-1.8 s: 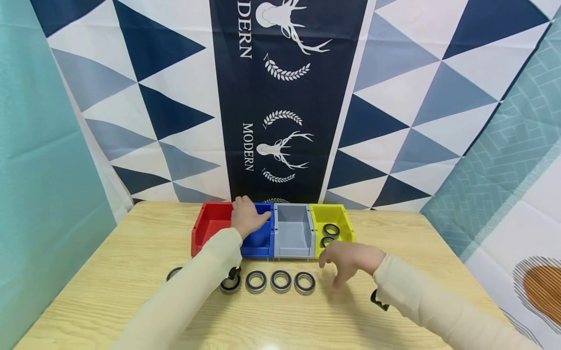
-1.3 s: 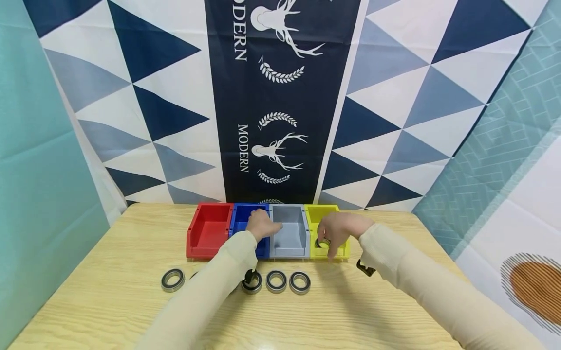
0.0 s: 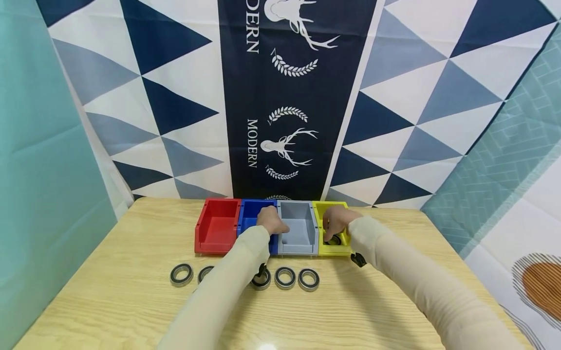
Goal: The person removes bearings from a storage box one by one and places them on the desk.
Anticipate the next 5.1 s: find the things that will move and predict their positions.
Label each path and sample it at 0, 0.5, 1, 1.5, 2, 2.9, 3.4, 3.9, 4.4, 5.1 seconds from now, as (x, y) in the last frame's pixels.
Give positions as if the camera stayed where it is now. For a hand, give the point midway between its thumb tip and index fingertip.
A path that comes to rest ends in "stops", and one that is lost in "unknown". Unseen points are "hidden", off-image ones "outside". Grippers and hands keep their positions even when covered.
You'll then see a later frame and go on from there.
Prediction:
black and silver ring bearing: (333, 240) (334, 240) hidden hidden hidden hidden (337, 242) (334, 262) (330, 271) (329, 277)
right hand: (335, 235) (339, 241) (341, 236) (336, 233) (335, 233) (339, 234) (342, 242) (337, 263) (334, 274) (333, 279)

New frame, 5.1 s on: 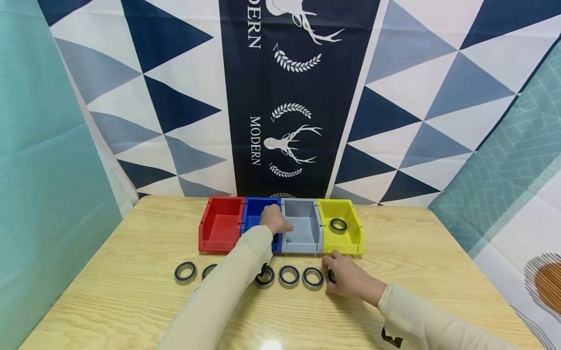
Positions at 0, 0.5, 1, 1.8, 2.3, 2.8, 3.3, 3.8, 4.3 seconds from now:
right hand: (337, 279) (337, 282) (350, 266) (346, 227) (341, 228) (337, 228) (333, 225) (335, 226) (338, 227)

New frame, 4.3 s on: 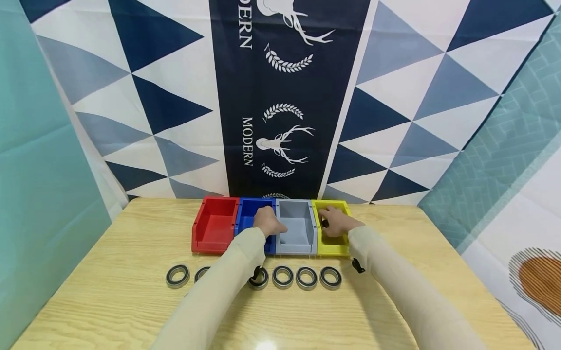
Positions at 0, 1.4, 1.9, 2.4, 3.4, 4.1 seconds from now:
black and silver ring bearing: (326, 223) (339, 230) (337, 240) (346, 258) (355, 277) (353, 277)
right hand: (331, 226) (342, 233) (341, 245) (348, 264) (355, 281) (352, 280)

